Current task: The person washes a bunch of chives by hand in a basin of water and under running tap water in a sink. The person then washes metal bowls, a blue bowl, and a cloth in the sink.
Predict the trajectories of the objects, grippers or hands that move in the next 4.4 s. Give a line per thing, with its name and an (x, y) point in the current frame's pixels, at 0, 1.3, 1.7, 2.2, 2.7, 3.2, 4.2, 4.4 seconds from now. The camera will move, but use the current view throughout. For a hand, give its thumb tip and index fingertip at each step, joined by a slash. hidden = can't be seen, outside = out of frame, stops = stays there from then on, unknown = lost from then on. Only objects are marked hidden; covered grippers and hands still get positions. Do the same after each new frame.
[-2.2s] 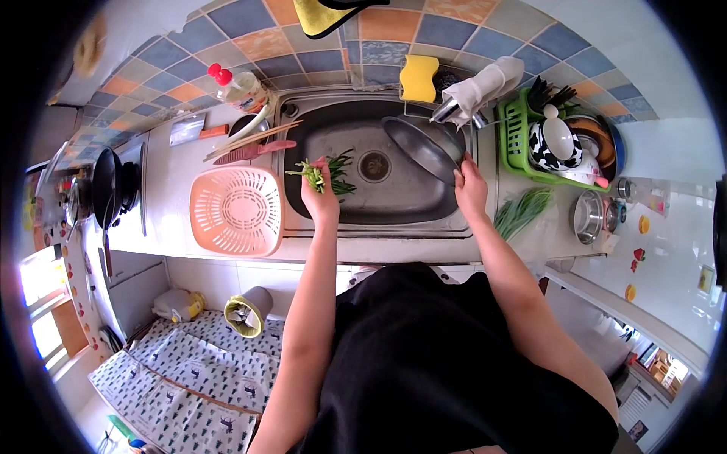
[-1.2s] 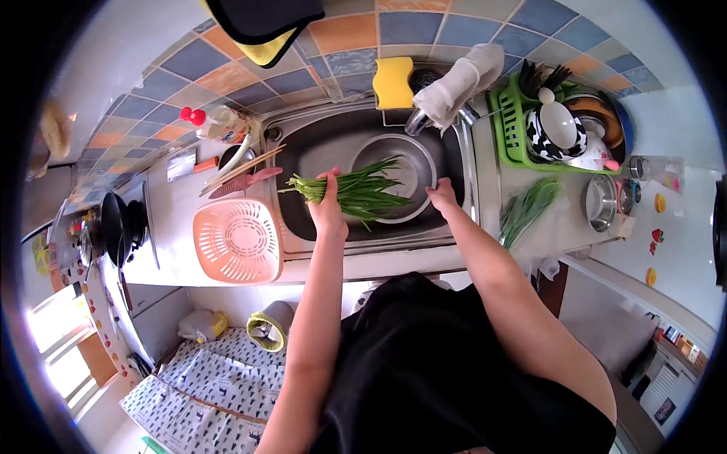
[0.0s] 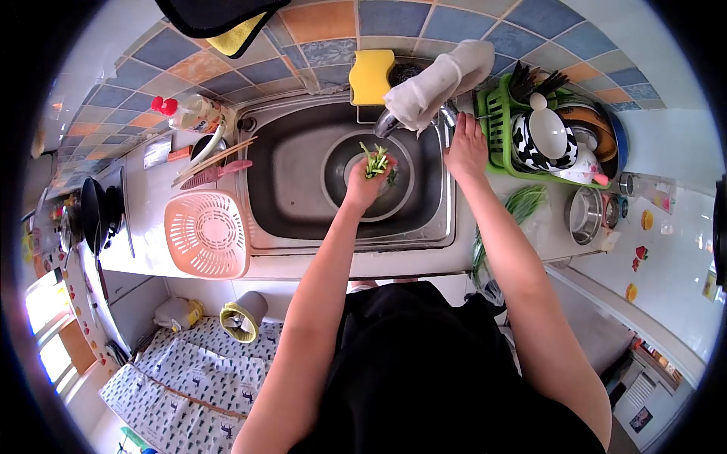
bunch of green chives: (378, 165) (375, 172) (378, 171) (371, 174) (340, 198) (341, 185) (369, 179) (375, 183)
left hand: (390, 168)/(392, 164) (385, 180)/(383, 170) (387, 180)/(386, 171) (382, 185)/(377, 173) (332, 183)/(329, 179) (347, 174)/(349, 169) (361, 168)/(362, 161) (361, 172)/(365, 163)
right hand: (453, 145)/(463, 114) (368, 144)/(363, 149) (364, 145)/(369, 150) (369, 146)/(366, 150) (413, 141)/(408, 139) (388, 158)/(386, 157) (370, 179)/(375, 172) (382, 176)/(381, 181)

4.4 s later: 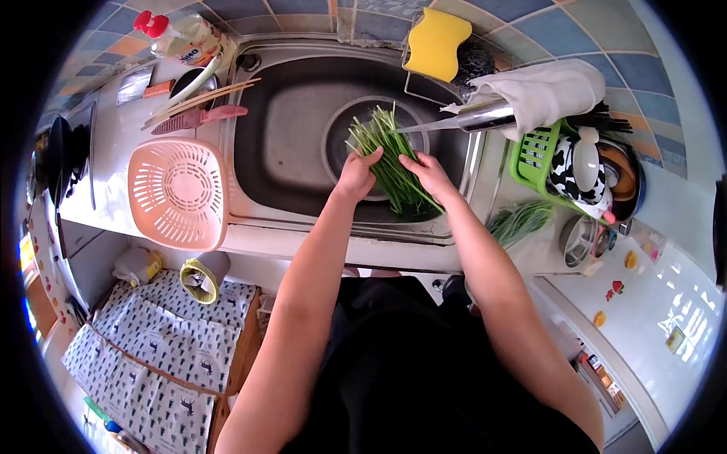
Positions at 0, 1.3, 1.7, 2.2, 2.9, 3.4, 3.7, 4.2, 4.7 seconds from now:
bunch of green chives: (392, 162) (389, 159) (375, 149) (379, 157) (378, 160) (384, 158) (390, 158) (392, 162) (368, 130)
left hand: (380, 147)/(386, 137) (357, 124)/(372, 119) (356, 120)/(372, 110) (349, 125)/(362, 117) (362, 136)/(379, 127) (370, 131)/(383, 128) (374, 131)/(387, 127) (386, 141)/(388, 132) (350, 117)/(376, 112)
right hand: (401, 156)/(396, 160) (385, 145)/(390, 143) (369, 143)/(372, 134) (396, 157)/(396, 151) (368, 138)/(368, 132) (383, 148)/(387, 135) (392, 148)/(394, 136) (398, 144)/(396, 131) (365, 137)/(370, 117)

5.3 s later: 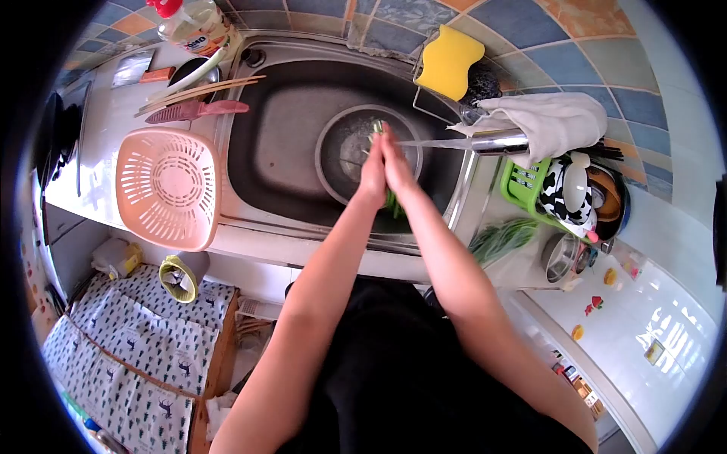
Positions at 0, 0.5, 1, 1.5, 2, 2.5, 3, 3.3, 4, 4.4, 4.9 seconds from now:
bunch of green chives: (384, 159) (382, 159) (379, 166) (355, 154) (369, 148) (377, 171) (398, 168) (404, 171) (390, 179) (389, 183) (380, 176)
left hand: (375, 135)/(393, 139) (372, 129)/(391, 139) (353, 165)/(337, 170) (348, 169)/(347, 169) (345, 173)/(342, 166) (370, 145)/(373, 146) (385, 146)/(400, 138) (393, 147)/(410, 142) (385, 137)/(392, 142) (380, 140)/(390, 144) (364, 135)/(371, 139)
right hand: (386, 133)/(382, 126) (383, 135)/(386, 126) (378, 154)/(394, 135) (368, 174)/(355, 152) (389, 167)/(382, 144) (369, 175)/(381, 147) (410, 163)/(404, 151) (411, 169)/(410, 152) (391, 172)/(390, 162) (391, 171)/(395, 164) (415, 160)/(416, 154)

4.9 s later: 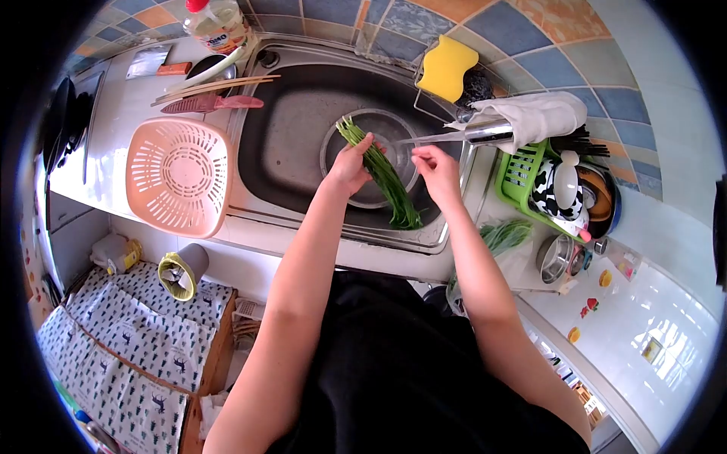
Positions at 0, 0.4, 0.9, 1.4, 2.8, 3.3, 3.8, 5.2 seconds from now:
bunch of green chives: (382, 173) (389, 168) (381, 157) (376, 170) (423, 136) (397, 137) (362, 151) (385, 139)
left hand: (368, 134)/(374, 139) (373, 132)/(380, 139) (372, 131)/(376, 137) (355, 136)/(353, 140) (430, 139)/(429, 128) (405, 140)/(401, 120) (351, 135)/(350, 129) (392, 137)/(394, 126)
right hand: (415, 158)/(416, 153) (402, 144)/(406, 142) (386, 162)/(394, 162) (396, 156)/(399, 154) (438, 164)/(441, 146) (439, 185)/(440, 172) (427, 190)/(428, 180) (425, 165)/(428, 150)

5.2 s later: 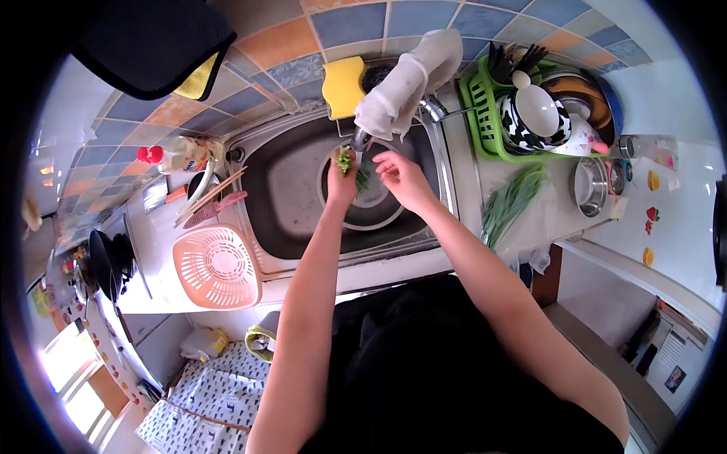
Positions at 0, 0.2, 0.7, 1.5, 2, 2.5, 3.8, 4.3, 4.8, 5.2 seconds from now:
bunch of green chives: (350, 168) (360, 174) (373, 163) (332, 193) (294, 205) (303, 201) (345, 189) (344, 172) (313, 204) (276, 230)
left hand: (354, 163)/(351, 154) (365, 168)/(360, 157) (377, 155)/(375, 149) (333, 186)/(328, 179) (303, 211)/(296, 196) (318, 216)/(312, 205) (302, 244)/(293, 218) (300, 241)/(289, 220) (334, 250)/(305, 207) (274, 233)/(265, 208)
right hand: (384, 175)/(378, 161) (372, 171)/(364, 159) (405, 149)/(430, 120) (394, 178)/(393, 144) (319, 232)/(308, 189) (321, 225)/(312, 189) (351, 204)/(351, 184) (345, 197)/(352, 181) (335, 226)/(333, 205) (313, 250)/(305, 215)

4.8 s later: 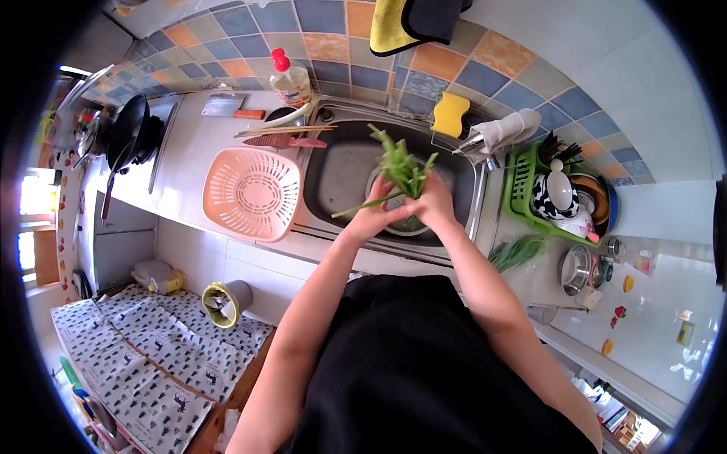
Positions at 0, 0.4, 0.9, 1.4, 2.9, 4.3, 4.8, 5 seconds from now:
bunch of green chives: (403, 173) (373, 172) (377, 169) (375, 172) (399, 166) (414, 154) (390, 173) (343, 161)
left hand: (410, 208)/(393, 172) (384, 168)/(380, 150) (383, 163)/(382, 143) (365, 166)/(370, 149) (397, 195)/(367, 154) (350, 216)/(345, 194) (375, 219)/(353, 187) (388, 213)/(360, 176)
right hand: (407, 197)/(412, 182) (385, 205)/(394, 176) (383, 180)/(386, 166) (391, 170)/(384, 166) (386, 164)/(386, 158) (402, 150)/(405, 145) (391, 178)/(399, 173) (352, 180)/(362, 169)

